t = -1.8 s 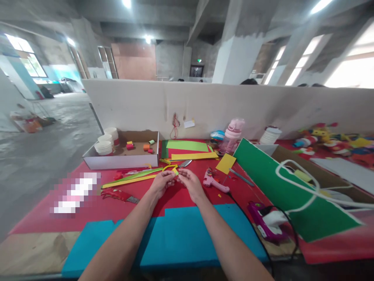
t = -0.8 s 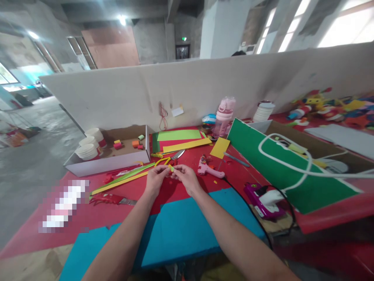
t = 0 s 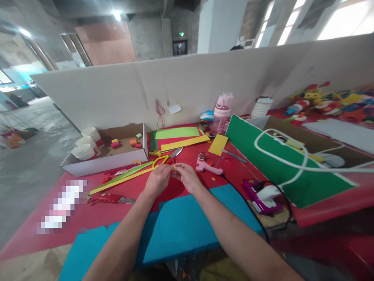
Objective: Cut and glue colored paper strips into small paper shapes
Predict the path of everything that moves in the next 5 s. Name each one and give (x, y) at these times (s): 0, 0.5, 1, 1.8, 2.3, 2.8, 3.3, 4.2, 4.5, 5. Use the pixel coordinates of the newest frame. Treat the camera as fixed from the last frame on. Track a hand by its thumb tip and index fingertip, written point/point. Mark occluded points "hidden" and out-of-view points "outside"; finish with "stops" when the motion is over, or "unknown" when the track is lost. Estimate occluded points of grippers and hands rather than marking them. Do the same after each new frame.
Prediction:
small folded yellow-green paper piece: (174, 166) (172, 165) (170, 170) (169, 169) (172, 166) (179, 161) (186, 155) (191, 154) stops
yellow and red handled scissors: (169, 157) (169, 157) (169, 157) (169, 157) (169, 157) (170, 161) (161, 151) (178, 165) stops
left hand: (171, 173)/(177, 168) (167, 168)/(169, 163) (171, 171)/(171, 167) (170, 170)/(169, 169) (168, 167)/(168, 166) (167, 172)/(167, 163) (165, 169)/(160, 155) (173, 176)/(176, 164) stops
right hand: (173, 167)/(174, 166) (173, 165)/(174, 163) (170, 169)/(171, 168) (170, 168)/(170, 166) (174, 164)/(173, 162) (179, 160)/(178, 156) (187, 155)/(188, 152) (190, 154)/(192, 153) stops

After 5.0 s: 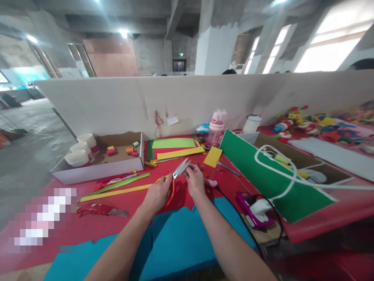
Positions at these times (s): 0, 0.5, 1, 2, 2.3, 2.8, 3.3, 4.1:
small folded yellow-green paper piece: (186, 165) (184, 168) (181, 171) (165, 174) (167, 176) (172, 173) (175, 174) (167, 173)
yellow and red handled scissors: (174, 176) (174, 176) (165, 180) stops
left hand: (169, 186)/(172, 175) (168, 186)/(171, 176) (163, 188)/(163, 180) (166, 176)/(164, 172) (169, 180)/(168, 173) (166, 176)/(166, 172) (169, 178)/(170, 173) (163, 174)/(162, 173)
right hand: (186, 165)/(188, 165) (186, 165)/(189, 165) (185, 165)/(182, 166) (174, 172)/(173, 173) (170, 174)/(168, 174) (171, 174)/(173, 171) (172, 174)/(171, 170) (167, 179)/(168, 170)

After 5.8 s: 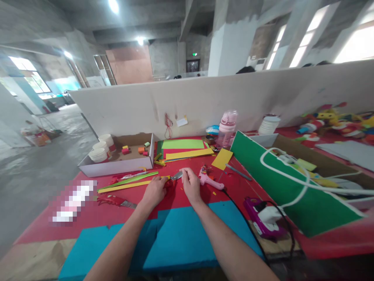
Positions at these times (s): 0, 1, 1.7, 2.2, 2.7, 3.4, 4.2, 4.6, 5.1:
small folded yellow-green paper piece: (170, 178) (158, 157) stops
yellow and red handled scissors: (174, 178) (172, 161) stops
red paper strip: hidden hidden (127, 175) (127, 175) (131, 174) (164, 167) (171, 176) (173, 174) (178, 174)
left hand: (163, 188)/(167, 180) (158, 167)/(160, 167) (154, 175)/(155, 178) (156, 176)/(156, 178) (120, 176)/(122, 177) (159, 180)/(159, 184) (167, 183)/(169, 182) (172, 184)/(171, 187) (166, 178)/(168, 185)
right hand: (185, 171)/(180, 171) (181, 172)/(177, 173) (175, 175)/(174, 178) (175, 175)/(174, 179) (175, 174)/(173, 177) (173, 174)/(171, 175) (173, 177)/(168, 176) (173, 173)/(172, 177) (177, 171)/(176, 174)

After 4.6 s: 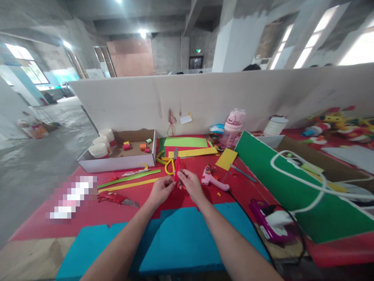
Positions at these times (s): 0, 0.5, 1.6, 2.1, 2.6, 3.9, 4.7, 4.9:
red paper strip: (178, 173) (182, 174) (178, 192) (180, 178) (192, 165) (172, 180) (175, 189) (182, 203)
green paper strip: (130, 178) (130, 178) (123, 180) (139, 146) (185, 171) (156, 180) (151, 181) (160, 187)
red utility knife: (117, 198) (117, 198) (117, 198) (127, 192) (124, 191) stops
left hand: (176, 183)/(175, 187) (170, 176)/(171, 184) (91, 192)/(94, 193) (132, 162)/(133, 164) (176, 175)/(176, 183) (162, 168)/(163, 168) (161, 168)/(157, 172) (171, 176)/(167, 178)
right hand: (178, 172)/(176, 176) (182, 170)/(180, 173) (171, 180)/(172, 188) (176, 175)/(174, 176) (183, 167)/(180, 173) (172, 176)/(168, 181) (181, 173)/(179, 184) (171, 183)/(172, 190)

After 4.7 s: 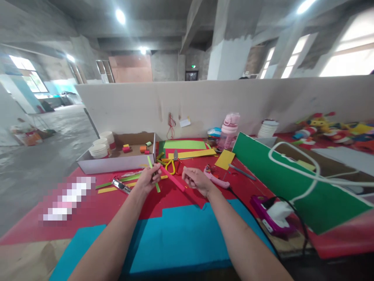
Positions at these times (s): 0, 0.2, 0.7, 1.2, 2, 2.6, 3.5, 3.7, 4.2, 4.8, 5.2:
red paper strip: (177, 183) (185, 197) (186, 193) (180, 205) stops
green paper strip: (154, 174) (163, 180) (159, 178) (170, 187) (170, 189) (167, 191) stops
pink hot glue gun: (215, 179) (215, 179) (215, 179) (215, 179) (215, 179) (215, 179) (213, 162) (212, 157) (193, 171) (191, 173) (190, 174)
left hand: (162, 165)/(159, 170) (172, 173)/(169, 176) (166, 167)/(166, 168) (177, 174)/(178, 182) (171, 169)/(170, 174) (179, 177)/(175, 183) (175, 175)/(175, 179) (174, 174)/(174, 178) (176, 173)/(174, 179) stops
right hand: (183, 169)/(181, 181) (172, 179)/(173, 187) (174, 174)/(175, 182) (176, 171)/(171, 172) (178, 170)/(176, 172) (176, 174)/(177, 176) unknown

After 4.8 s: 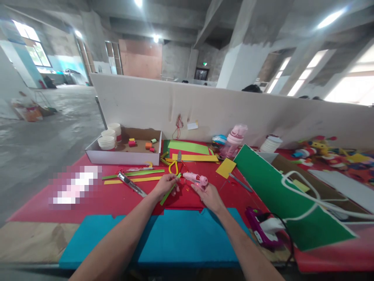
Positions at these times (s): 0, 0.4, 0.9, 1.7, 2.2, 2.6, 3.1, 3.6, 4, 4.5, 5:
red paper strip: (183, 208) (183, 208) (183, 208) (183, 208) (183, 208) (183, 208) (181, 202) (188, 184) (188, 178) (184, 177) (183, 177)
green paper strip: (171, 190) (170, 190) (170, 190) (170, 190) (169, 189) (168, 185) (165, 184) (167, 184) (169, 187) stops
pink hot glue gun: (197, 179) (196, 179) (196, 179) (197, 180) (204, 178) (207, 182) (210, 185) stops
left hand: (182, 177)/(179, 182) (183, 177)/(180, 182) (182, 177)/(180, 182) (182, 178)/(180, 182) (179, 176)/(179, 180) (175, 173)/(176, 176) (173, 172)/(173, 175) (175, 171)/(173, 176) (178, 175)/(175, 178) (181, 175)/(179, 179) (181, 176)/(181, 177)
right hand: (193, 184)/(190, 178) (192, 185)/(189, 177) (192, 185)/(189, 177) (193, 185)/(190, 178) (199, 183)/(199, 179) (204, 186)/(209, 180) (182, 191)/(182, 195) (187, 169)/(179, 176) (184, 172)/(183, 176) (181, 174)/(182, 180) (181, 174)/(182, 180)

